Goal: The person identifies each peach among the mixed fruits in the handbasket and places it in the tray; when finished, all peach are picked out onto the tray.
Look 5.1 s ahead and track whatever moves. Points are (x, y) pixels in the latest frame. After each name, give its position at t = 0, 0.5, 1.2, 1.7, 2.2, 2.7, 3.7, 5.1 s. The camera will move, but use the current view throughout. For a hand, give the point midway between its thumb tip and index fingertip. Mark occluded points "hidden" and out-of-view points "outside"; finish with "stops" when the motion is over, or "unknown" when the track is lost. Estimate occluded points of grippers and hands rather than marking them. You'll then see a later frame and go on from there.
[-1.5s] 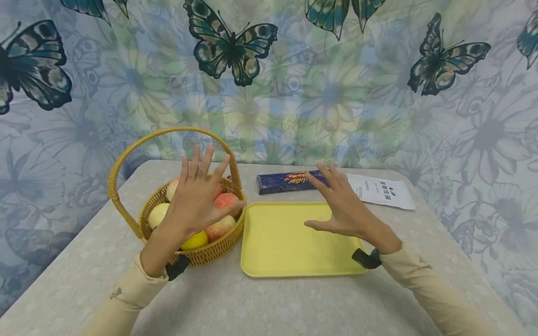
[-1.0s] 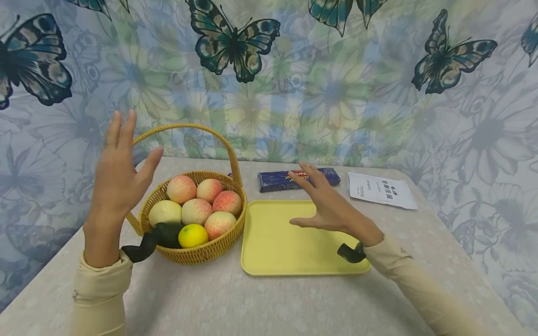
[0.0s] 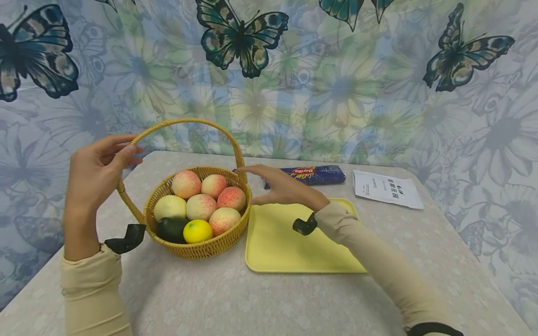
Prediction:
pink and cream peach: (231, 199) (231, 199) (230, 198) (229, 198) (229, 198) (229, 194) (228, 186) (245, 186)
right hand: (238, 186) (220, 190) (218, 195) (219, 199) (221, 199) (220, 194) (218, 184) (238, 181)

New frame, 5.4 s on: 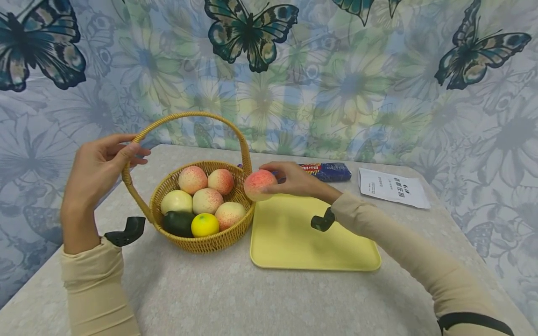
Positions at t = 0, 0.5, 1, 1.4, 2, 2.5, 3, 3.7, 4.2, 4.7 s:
pink and cream peach: (261, 185) (270, 187) (276, 193) (278, 197) (276, 200) (274, 200) stops
right hand: (253, 180) (264, 182) (269, 188) (271, 192) (268, 195) (268, 192) (267, 193) (263, 188) (249, 188) (228, 195)

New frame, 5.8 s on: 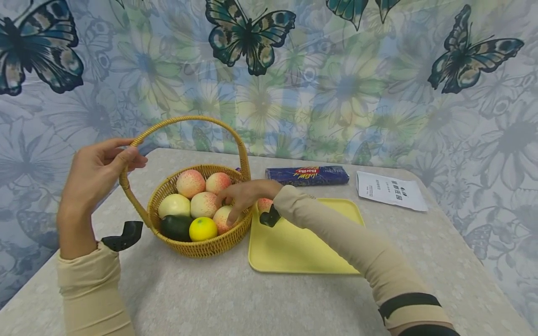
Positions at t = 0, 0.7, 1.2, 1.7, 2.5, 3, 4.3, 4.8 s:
pink and cream peach: (227, 219) (226, 216) (226, 213) (227, 207) (228, 198) (235, 194) (245, 191) (254, 188)
right hand: (215, 216) (215, 214) (218, 210) (214, 203) (219, 195) (222, 192) (236, 188) (245, 184)

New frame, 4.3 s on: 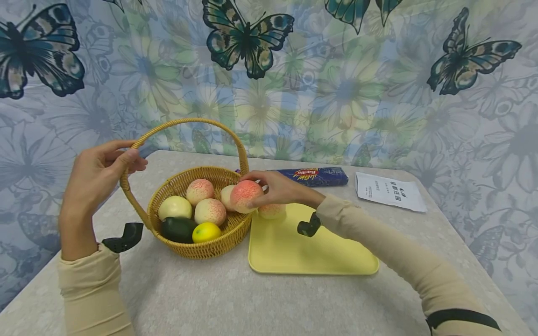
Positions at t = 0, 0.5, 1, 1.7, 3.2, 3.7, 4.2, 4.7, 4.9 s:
pink and cream peach: (246, 196) (255, 193) (266, 192) (284, 191) (305, 204) (306, 207) stops
right hand: (237, 194) (246, 190) (257, 186) (276, 187) (298, 199) stops

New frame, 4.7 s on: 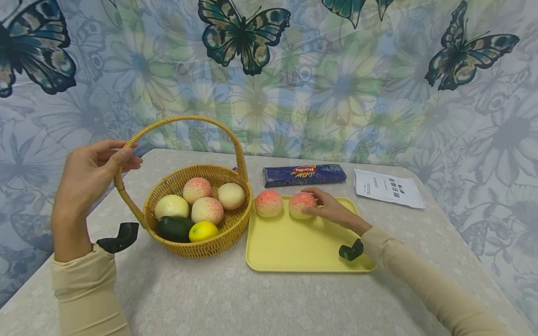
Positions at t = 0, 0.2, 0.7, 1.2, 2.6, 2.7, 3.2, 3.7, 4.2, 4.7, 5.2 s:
pink and cream peach: (303, 205) (303, 205) (299, 204) (298, 203) (289, 197) stops
right hand: (296, 200) (295, 199) (296, 199) (298, 199) (294, 189) (293, 190) (280, 191) (271, 192) (253, 196) (236, 190) (221, 187)

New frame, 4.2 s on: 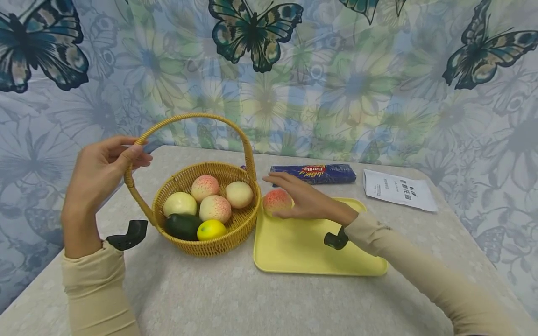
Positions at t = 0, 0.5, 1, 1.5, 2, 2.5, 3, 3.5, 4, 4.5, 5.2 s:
right hand: (261, 196) (244, 190) (229, 187) (223, 182) (220, 186) (226, 190) (230, 197) (229, 195) (224, 194) stops

